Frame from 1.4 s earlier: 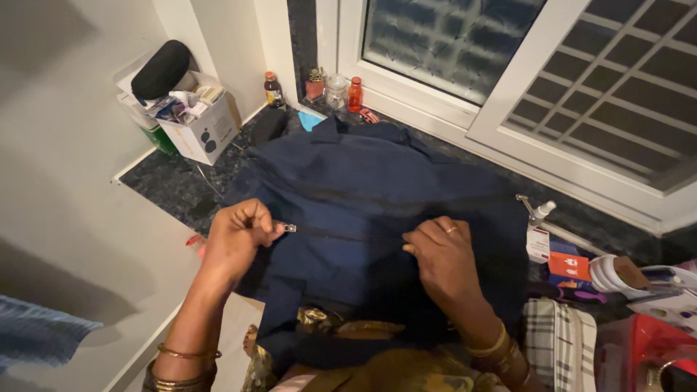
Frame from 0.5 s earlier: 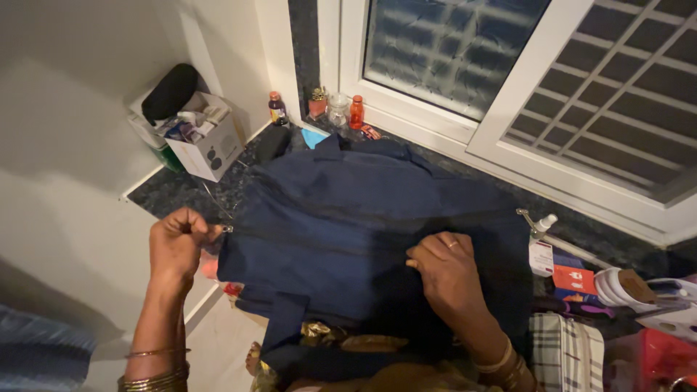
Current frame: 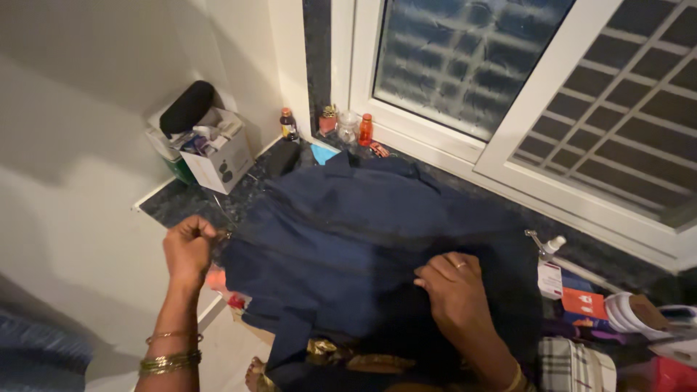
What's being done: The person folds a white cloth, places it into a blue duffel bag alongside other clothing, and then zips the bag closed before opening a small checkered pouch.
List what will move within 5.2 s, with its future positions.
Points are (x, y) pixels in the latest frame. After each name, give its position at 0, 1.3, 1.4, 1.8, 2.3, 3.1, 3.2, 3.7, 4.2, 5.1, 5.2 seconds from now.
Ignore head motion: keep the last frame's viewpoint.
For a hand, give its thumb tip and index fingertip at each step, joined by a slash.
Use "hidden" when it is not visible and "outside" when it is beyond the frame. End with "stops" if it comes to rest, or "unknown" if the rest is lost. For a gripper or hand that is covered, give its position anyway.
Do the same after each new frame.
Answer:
small checkered zip pouch: (576, 370) (576, 370) (576, 370) (576, 370) (576, 370) (576, 370) (576, 370) (576, 370) (576, 370) (576, 370) (579, 391)
left hand: (209, 234)/(213, 236) (349, 247)/(347, 217) (347, 250)/(344, 219) (335, 243)/(331, 209) (398, 338)/(363, 174) (491, 209)/(446, 71) (509, 197)/(458, 53) (494, 156)/(432, 32) (509, 216)/(447, 86) (500, 275)/(439, 143) (494, 271)/(435, 147)
right hand: (415, 279)/(416, 275) (454, 274)/(456, 240) (459, 270)/(463, 242) (470, 264)/(491, 230) (529, 251)/(540, 232) (476, 259)/(487, 246) (475, 259)/(487, 247) (468, 262)/(480, 250) (592, 307)/(610, 298) (582, 366)/(621, 363) (571, 375)/(610, 385)

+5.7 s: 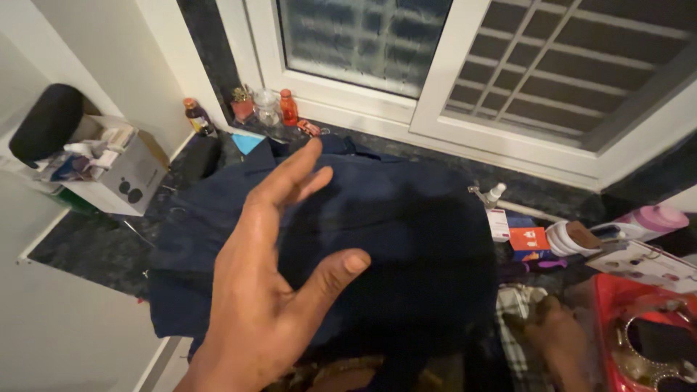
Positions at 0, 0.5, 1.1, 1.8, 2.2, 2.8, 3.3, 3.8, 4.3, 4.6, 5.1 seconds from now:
small checkered zip pouch: (528, 335) (548, 318) (291, 264) (240, 271) (238, 239) (123, 257) (116, 257) (149, 261) (208, 281) (214, 304) (228, 310)
left hand: (370, 255)/(303, 146) (330, 260)/(291, 187) (250, 250)/(262, 234) (262, 259)/(274, 242) (249, 250)/(273, 233) (238, 229)/(279, 219) (243, 228)/(279, 219) (247, 232)/(284, 223) (268, 263)/(284, 235) (273, 281)/(281, 243) (266, 285)/(269, 247)
right hand: (511, 319)/(545, 307) (552, 322)/(580, 312) (342, 278)/(306, 261) (333, 225)/(323, 206) (268, 299)/(254, 272) (253, 299)/(235, 265) (251, 276)/(239, 247) (262, 281)/(251, 271) (262, 295)/(263, 288) (274, 295)/(277, 290) (279, 313)/(287, 304)

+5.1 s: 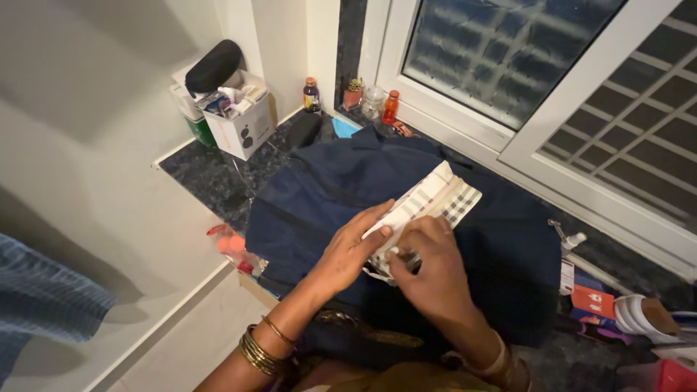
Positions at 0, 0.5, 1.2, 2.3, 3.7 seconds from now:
small checkered zip pouch: (425, 216) (420, 219) (421, 214) (417, 222) (399, 228)
left hand: (387, 230)/(389, 204) (368, 267)/(368, 267) (383, 286)/(387, 250) (390, 263)/(388, 266) (364, 240)/(351, 246)
right hand: (392, 254)/(403, 249) (385, 257)/(396, 260) (391, 245)/(398, 247) (435, 203)/(439, 209) (470, 219)/(467, 230)

